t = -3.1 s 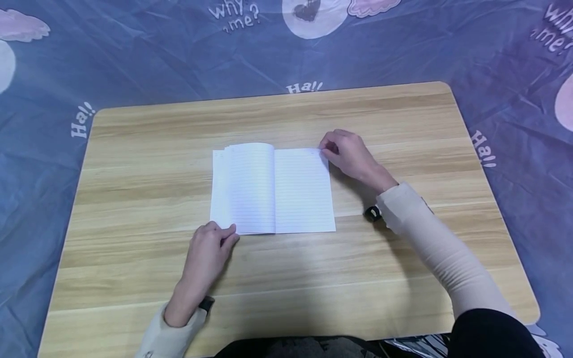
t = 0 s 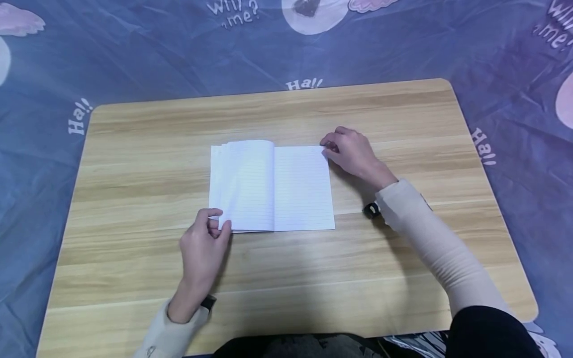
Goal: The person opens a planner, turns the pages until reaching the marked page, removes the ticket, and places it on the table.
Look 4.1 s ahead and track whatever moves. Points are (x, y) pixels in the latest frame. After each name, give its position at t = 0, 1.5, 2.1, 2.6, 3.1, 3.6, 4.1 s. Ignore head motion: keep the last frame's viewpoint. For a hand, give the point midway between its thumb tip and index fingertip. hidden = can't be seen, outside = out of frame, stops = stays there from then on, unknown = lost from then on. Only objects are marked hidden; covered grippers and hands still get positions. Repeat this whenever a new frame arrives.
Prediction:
left hand: (226, 219) (243, 222) (243, 222) (243, 221) (244, 220) (245, 219) (262, 210)
right hand: (329, 146) (331, 147) (331, 144) (330, 142) (314, 141) (291, 124) (290, 121)

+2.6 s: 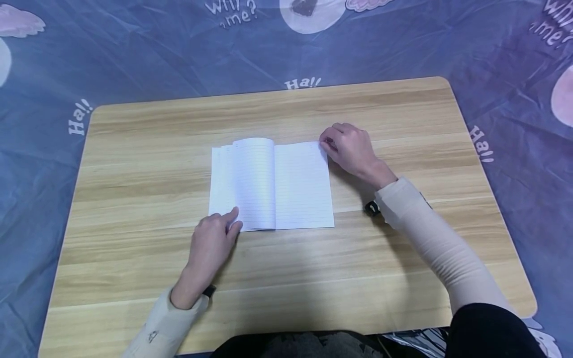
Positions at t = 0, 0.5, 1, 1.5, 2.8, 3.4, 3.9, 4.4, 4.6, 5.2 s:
pink paper ticket: hidden hidden (308, 188) (308, 188) (308, 188) (308, 188) (309, 185) (317, 183) (332, 181) (359, 183)
left hand: (242, 218) (243, 217) (243, 216) (260, 208) (232, 228) stops
right hand: (328, 140) (312, 140) (289, 123) (288, 120) (304, 136) (333, 170) (332, 186) (341, 181) (356, 178) (384, 181)

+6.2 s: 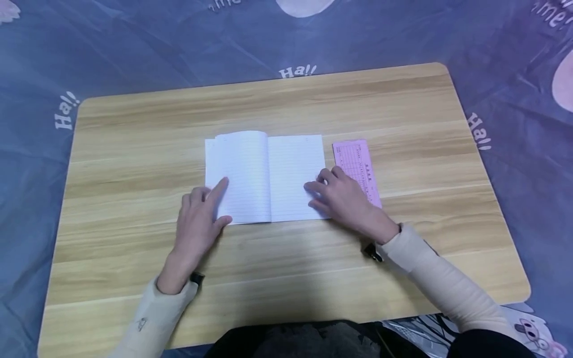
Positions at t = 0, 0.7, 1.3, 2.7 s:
left hand: (230, 203) (224, 164) (223, 151) (216, 130)

